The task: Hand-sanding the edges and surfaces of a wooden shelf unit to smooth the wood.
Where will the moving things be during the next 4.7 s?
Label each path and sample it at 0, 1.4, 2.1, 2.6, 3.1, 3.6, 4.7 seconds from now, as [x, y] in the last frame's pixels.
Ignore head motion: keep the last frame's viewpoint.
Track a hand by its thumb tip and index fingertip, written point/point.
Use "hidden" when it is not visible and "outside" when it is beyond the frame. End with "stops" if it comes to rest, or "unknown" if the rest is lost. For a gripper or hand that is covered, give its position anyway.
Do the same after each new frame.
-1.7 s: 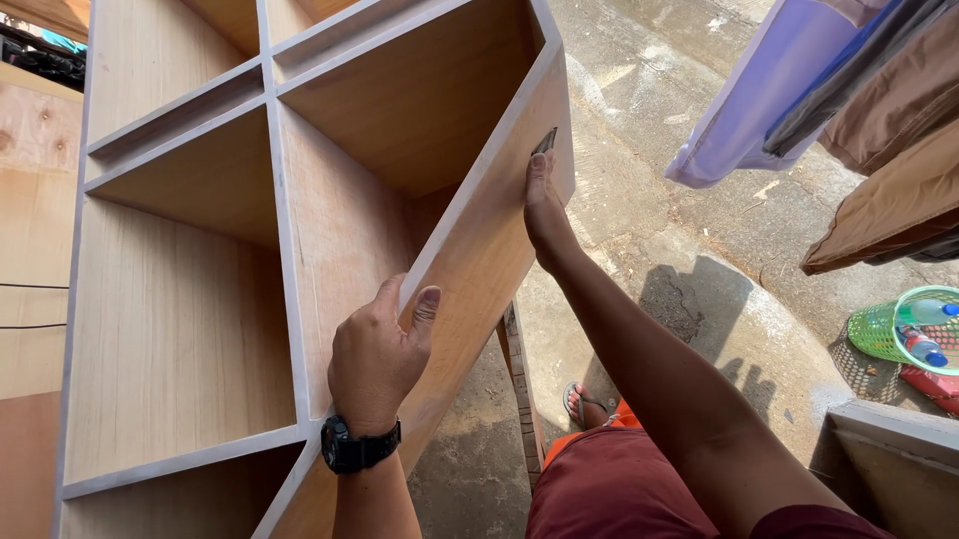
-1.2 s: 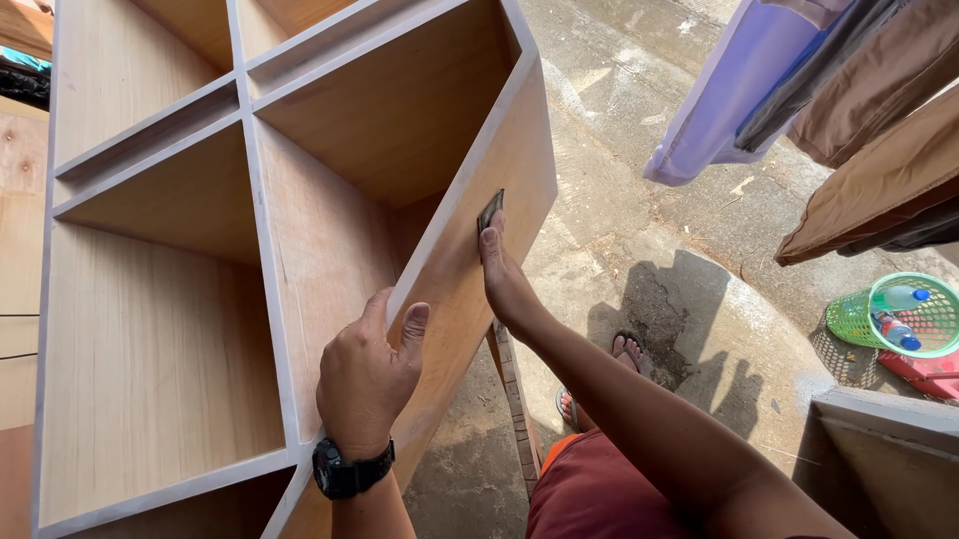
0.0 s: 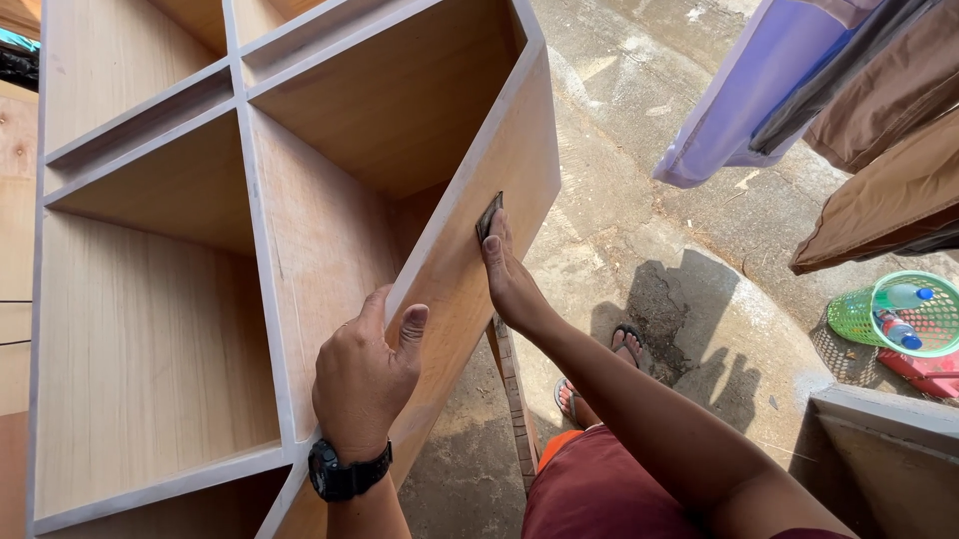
folded dark gray sandpaper: [490, 220] [530, 140] [471, 189] [445, 228] [415, 278] [453, 188] [487, 142]
left hand: [423, 311]/[385, 288] [411, 306]/[386, 298] [324, 315]/[359, 277] [321, 320]/[356, 274] [309, 329]/[347, 274] [309, 334]/[350, 278] [332, 322]/[368, 278]
right hand: [489, 237]/[500, 212] [515, 150]/[536, 144] [459, 221]/[487, 183] [421, 276]/[458, 216] [400, 342]/[420, 268] [444, 237]/[469, 181] [476, 177]/[501, 136]

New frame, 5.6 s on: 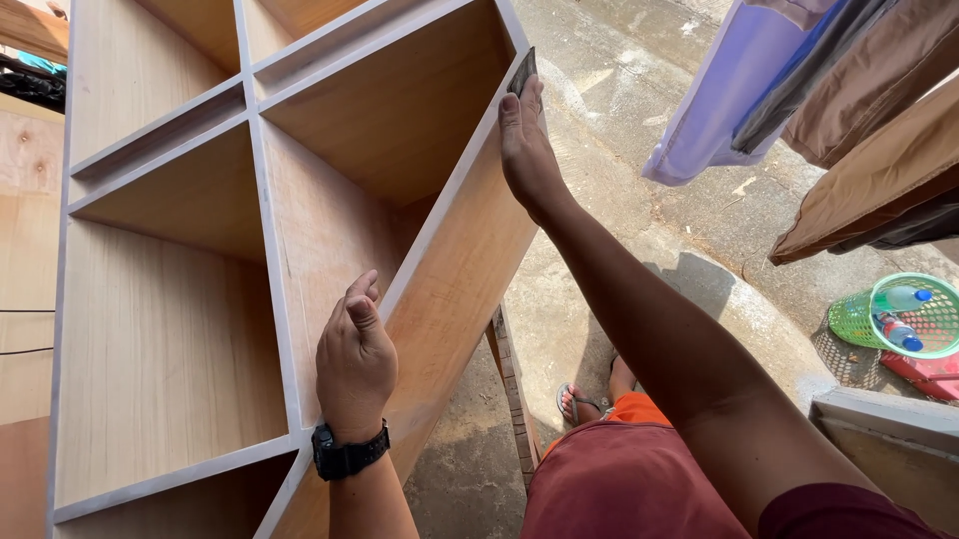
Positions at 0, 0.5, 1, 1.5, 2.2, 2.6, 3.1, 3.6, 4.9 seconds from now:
folded dark gray sandpaper: [523, 76] [498, 190] [484, 260] [520, 236] [525, 234] [525, 236] [538, 214] [526, 220] [499, 275]
left hand: [353, 300]/[375, 273] [349, 300]/[375, 273] [367, 305]/[382, 274] [369, 306]/[382, 277] [371, 296]/[382, 279] [371, 294]/[380, 280] [377, 293]/[381, 275] stops
right hand: [508, 96]/[533, 77] [491, 201]/[506, 195] [493, 243]/[475, 252] [537, 199]/[529, 220] [533, 216]/[525, 227] [540, 214]/[525, 223] [552, 190]/[539, 203] [538, 204]/[527, 217] [517, 251]/[499, 258]

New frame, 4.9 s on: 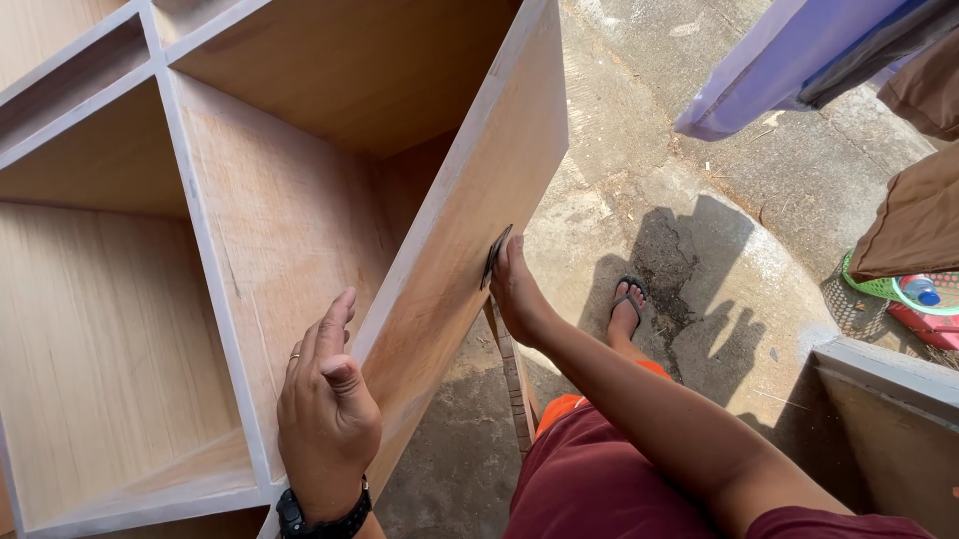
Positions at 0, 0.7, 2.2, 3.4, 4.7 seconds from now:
folded dark gray sandpaper: [494, 258] [478, 278] [440, 311] [399, 343] [451, 266]
left hand: [339, 362]/[350, 293] [341, 364]/[349, 292] [271, 462]/[320, 389] [284, 419]/[325, 413] [284, 423]/[325, 418]
right hand: [517, 235]/[495, 232] [511, 251]/[481, 252] [435, 308]/[450, 273] [375, 380]/[420, 315] [443, 285]/[469, 235]

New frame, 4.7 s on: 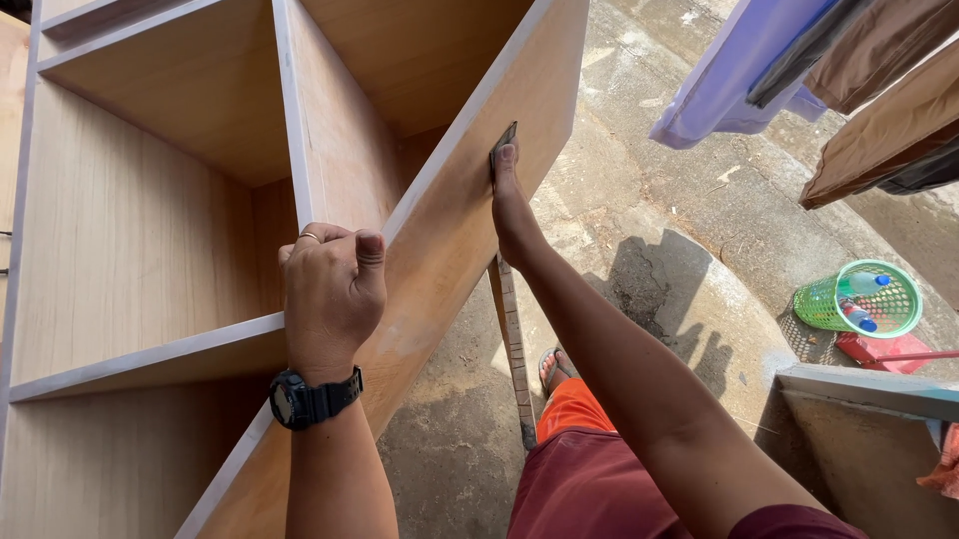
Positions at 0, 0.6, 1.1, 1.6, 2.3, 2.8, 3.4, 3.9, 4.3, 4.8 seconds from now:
folded dark gray sandpaper: [502, 150] [444, 202] [459, 150] [503, 74] [466, 156] [540, 110] [491, 186] [517, 184] [523, 181] [549, 166]
left hand: [363, 226]/[375, 272] [364, 224]/[376, 264] [363, 228]/[378, 264] [361, 225]/[376, 272] [363, 227]/[377, 267] [361, 227]/[378, 268] [385, 245]/[365, 294] [400, 245]/[380, 285] [401, 243]/[377, 287] [393, 250]/[372, 290]
right hand: [504, 143]/[513, 139] [429, 230]/[454, 189] [452, 176]/[474, 137] [498, 105]/[518, 69] [451, 182]/[478, 155] [536, 105]/[536, 119] [490, 200]/[496, 191] [521, 176]/[521, 186] [530, 171]/[529, 180] [572, 138]/[547, 158]

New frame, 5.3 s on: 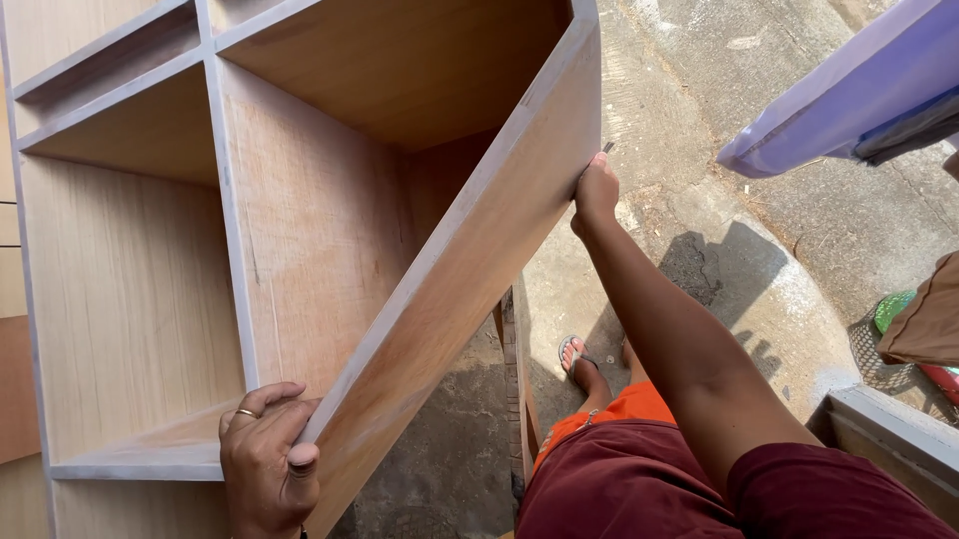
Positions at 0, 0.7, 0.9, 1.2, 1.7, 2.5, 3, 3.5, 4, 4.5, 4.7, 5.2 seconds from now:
folded dark gray sandpaper: [592, 166] [544, 237] [514, 278] [546, 237] [437, 438] [459, 412] [445, 402] [426, 357] [417, 379] [396, 404] [398, 398] [387, 404]
left hand: [308, 446]/[328, 420] [321, 437]/[326, 411] [324, 437]/[321, 407] outside/[348, 493] [497, 515]/[501, 509] [475, 436]/[472, 423] [461, 408]/[478, 403] [447, 348]/[441, 344] [423, 374]/[411, 376] [411, 393]/[390, 420] [417, 387]/[387, 405] [401, 389]/[378, 415]
right hand: [601, 158]/[593, 157] [544, 253]/[539, 241] [517, 290]/[513, 277] [546, 243]/[547, 228] [457, 436]/[444, 430] [479, 419]/[471, 440] [443, 353]/[437, 357] [318, 341]/[299, 306] [317, 327]/[330, 301] [319, 386]/[306, 359] [309, 428]/[285, 405] [338, 434]/[302, 399]

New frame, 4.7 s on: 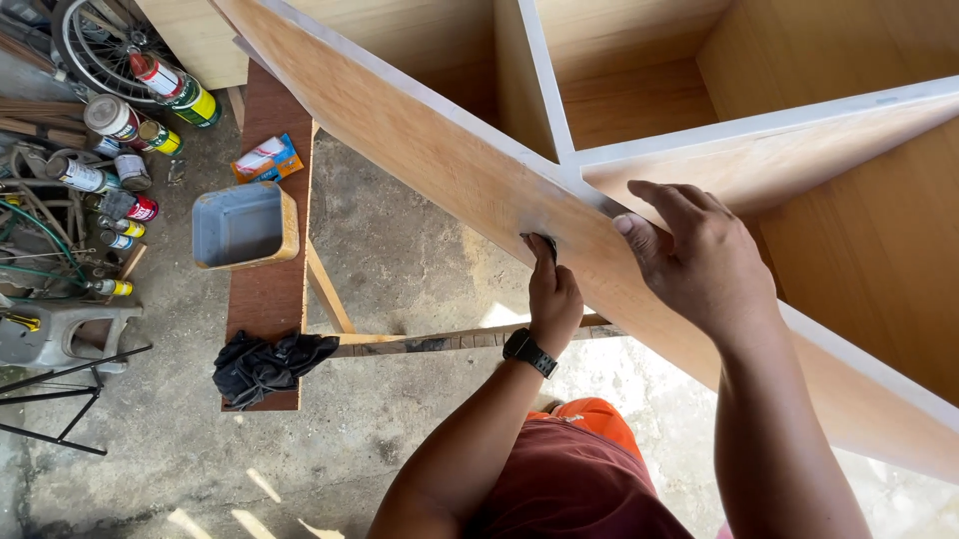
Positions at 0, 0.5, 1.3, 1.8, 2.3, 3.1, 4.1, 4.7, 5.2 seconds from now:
folded dark gray sandpaper: [542, 246] [539, 237] [517, 227] [539, 240] [537, 242] [540, 232] [498, 221] [541, 241] [510, 232]
left hand: [558, 266]/[531, 233] [560, 253]/[525, 225] [535, 246]/[501, 220] [564, 261]/[525, 228] [561, 268]/[530, 234] [563, 256]/[525, 227] [510, 234]/[481, 214] [562, 266]/[533, 231] [523, 252]/[487, 219]
right hand: [625, 221]/[634, 187] [617, 249]/[637, 202] [645, 228]/[639, 198] [639, 231]/[633, 211] [637, 232]/[633, 214] [624, 232]/[629, 233] [614, 237]/[620, 203] stops

